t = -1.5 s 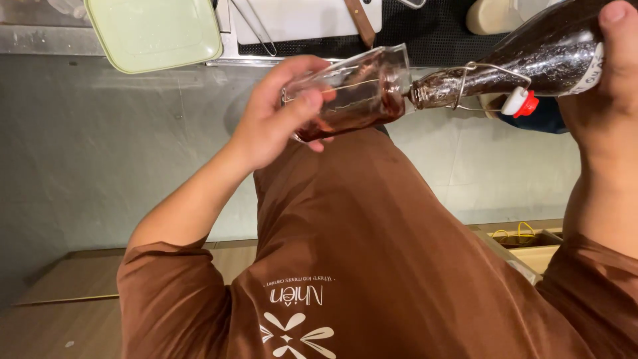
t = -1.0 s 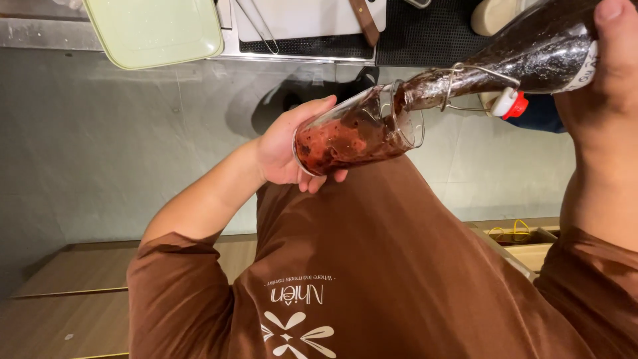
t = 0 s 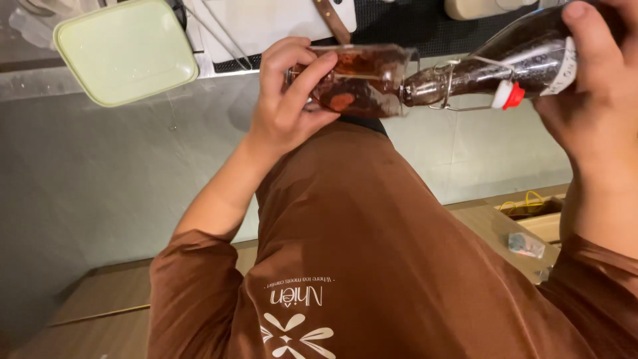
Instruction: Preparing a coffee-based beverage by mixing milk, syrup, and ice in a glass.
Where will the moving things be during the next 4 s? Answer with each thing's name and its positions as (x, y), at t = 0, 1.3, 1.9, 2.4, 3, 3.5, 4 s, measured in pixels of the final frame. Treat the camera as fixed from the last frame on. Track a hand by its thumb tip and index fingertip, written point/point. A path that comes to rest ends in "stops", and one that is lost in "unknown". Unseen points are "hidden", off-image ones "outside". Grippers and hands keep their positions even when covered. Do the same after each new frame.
clear drinking glass: (354, 80) outside stops
swing-top bottle of dark syrup: (518, 62) (419, 104) (280, 66) (272, 71) (245, 52) (249, 36) (404, 25)
left hand: (344, 110)/(335, 62) (355, 78)/(371, 24) (281, 98)/(241, 37) (252, 104)/(228, 43) (241, 91)/(213, 25) (243, 86)/(208, 18) (342, 70)/outside
right hand: (541, 76)/(575, 33) (376, 141)/(421, 76) (344, 51)/(339, 25) (314, 72)/(310, 51) (319, 35)/(326, 9) outside (449, 12)/outside

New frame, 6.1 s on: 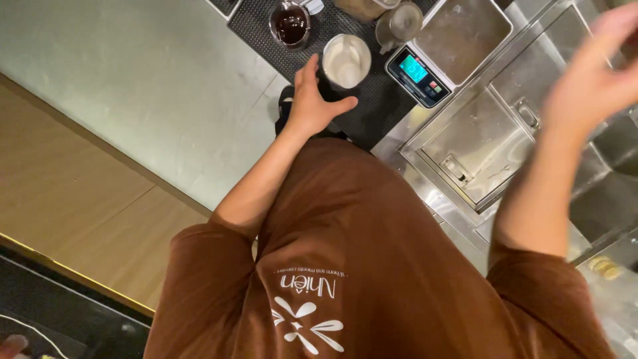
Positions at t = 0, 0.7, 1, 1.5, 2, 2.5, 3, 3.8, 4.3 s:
translucent shaker cup: (345, 62) (311, 55) (310, 49) (321, 44) (321, 44) (318, 67) (307, 85) (293, 84) (285, 83)
small plastic measuring cup: hidden (314, 71) (338, 66) (350, 67) (361, 94) (356, 90) stops
steel sliding ice bin lid: (469, 145) (469, 145) (469, 145) (469, 145) (469, 145) (469, 145) (484, 201) (500, 121) (499, 91)
left hand: (352, 99)/(312, 47) (312, 84)/(295, 29) (312, 84)/(298, 33) (300, 78)/(301, 46) (301, 82)/(296, 46) (331, 95)/(312, 40) (328, 109)/(308, 66) (320, 98)/(292, 68) (313, 97)/(275, 68)
right hand: (521, 39)/(542, 27) (298, 76)/(318, 54) (336, 92)/(351, 67) (345, 94)/(364, 66) (351, 110)/(368, 86) (381, 152)/(409, 140) (433, 188)/(430, 195) (477, 130)/(473, 129) (481, 111)/(492, 109)

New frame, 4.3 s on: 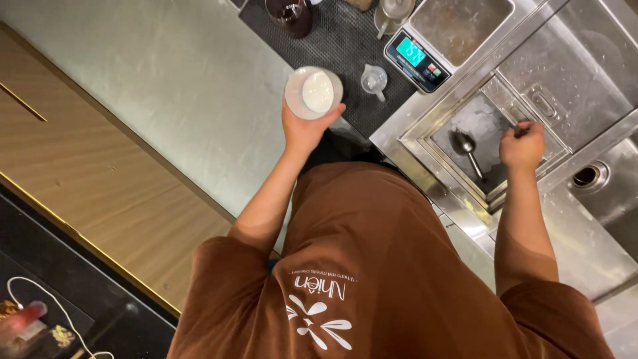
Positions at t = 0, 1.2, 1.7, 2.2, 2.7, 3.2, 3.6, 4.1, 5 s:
translucent shaker cup: (313, 93) (363, 80) (391, 98) (398, 95) (367, 81) (381, 97) (448, 157) (473, 143) (437, 135)
steel sliding ice bin lid: (533, 110) (508, 156) (509, 158) (542, 165) (550, 184) stops
metal ice scoop: (465, 147) (465, 147) (465, 147) (465, 147) (497, 175) (527, 181) (534, 181) (601, 182) (572, 175)
left hand: (341, 108)/(305, 78) (371, 95)/(363, 56) (390, 128)/(398, 77) (416, 109)/(406, 60) (380, 92)/(371, 63) (413, 134)/(389, 77) (457, 170)/(473, 126) (453, 153)/(494, 121) (444, 155)/(461, 107)
right hand: (511, 129)/(523, 127) (474, 189)/(484, 184) (468, 192)/(484, 192) (518, 175)/(510, 175) (482, 197)/(500, 187) (491, 178)/(494, 188) (489, 180)/(487, 182) (536, 191)/(537, 197) (485, 151)/(483, 153)

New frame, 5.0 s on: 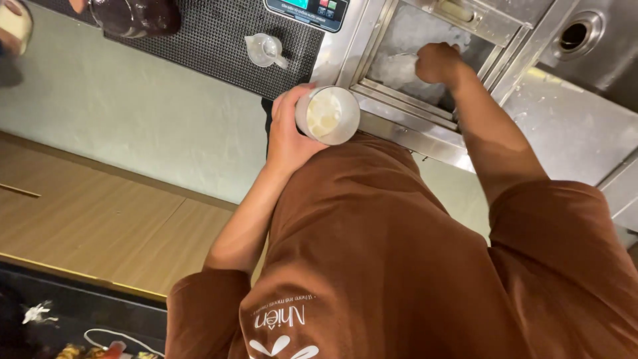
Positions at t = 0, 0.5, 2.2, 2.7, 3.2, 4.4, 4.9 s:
translucent shaker cup: (328, 115) (374, 96) (184, 71) (184, 71) (184, 71) (184, 71) (305, 129)
metal ice scoop: (412, 100) (403, 105) (257, 95) stops
left hand: (337, 135)/(309, 89) (357, 130)/(344, 83) (179, 118)/(140, 64) outside unknown
right hand: (422, 66)/(425, 67) (452, 87)/(480, 83) unknown

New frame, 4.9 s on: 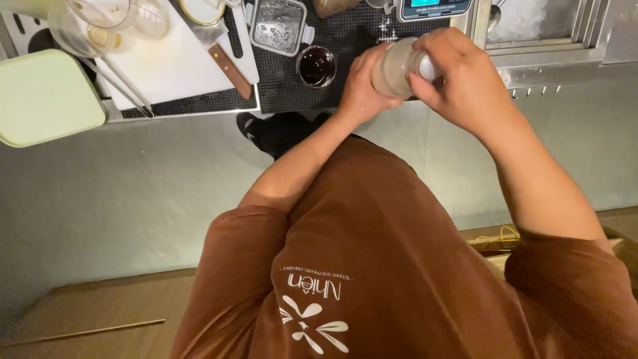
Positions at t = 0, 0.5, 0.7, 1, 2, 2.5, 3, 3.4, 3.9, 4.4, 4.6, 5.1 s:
translucent shaker cup: (395, 70) (262, 94) (186, 103) (64, 128) outside outside (11, 40) outside outside outside outside outside
translucent shaker strainer top: (414, 66) (155, 131) (43, 166) outside hidden hidden hidden outside outside outside outside outside
small translucent shaker cap: (430, 66) (153, 114) (27, 149) outside hidden hidden hidden outside outside outside outside outside
left hand: (400, 93)/(383, 43) (256, 130)/(205, 85) (181, 153)/(102, 131) (50, 218)/outside outside outside outside outside outside outside outside outside
right hand: (413, 79)/(422, 50) (193, 176)/(115, 127) (114, 198)/outside (2, 218)/outside outside unknown

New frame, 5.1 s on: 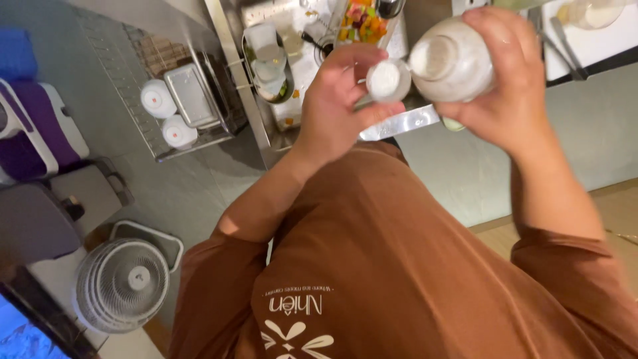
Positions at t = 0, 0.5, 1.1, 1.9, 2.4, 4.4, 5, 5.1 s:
clear drinking glass: hidden hidden hidden hidden hidden outside (630, 137) (570, 146)
translucent shaker cup: (463, 62) (438, 92) (438, 106) (359, 94) (335, 67) outside outside outside
translucent shaker strainer top: (443, 58) (430, 72) (434, 95) (348, 86) (398, 36) (326, 128) stops
small translucent shaker cap: (388, 81) (350, 88) (326, 93) hidden hidden hidden hidden hidden
left hand: (396, 111)/(379, 57) outside (337, 100)/(322, 76) (371, 130)/(354, 82) (357, 119)/(343, 68) outside (624, 138)/(629, 108) (565, 153)/(568, 119)
right hand: (439, 94)/(466, 31) (406, 117)/(462, 39) (406, 127)/(466, 68) (351, 121)/(384, 57) (388, 57)/(405, 50) outside outside outside

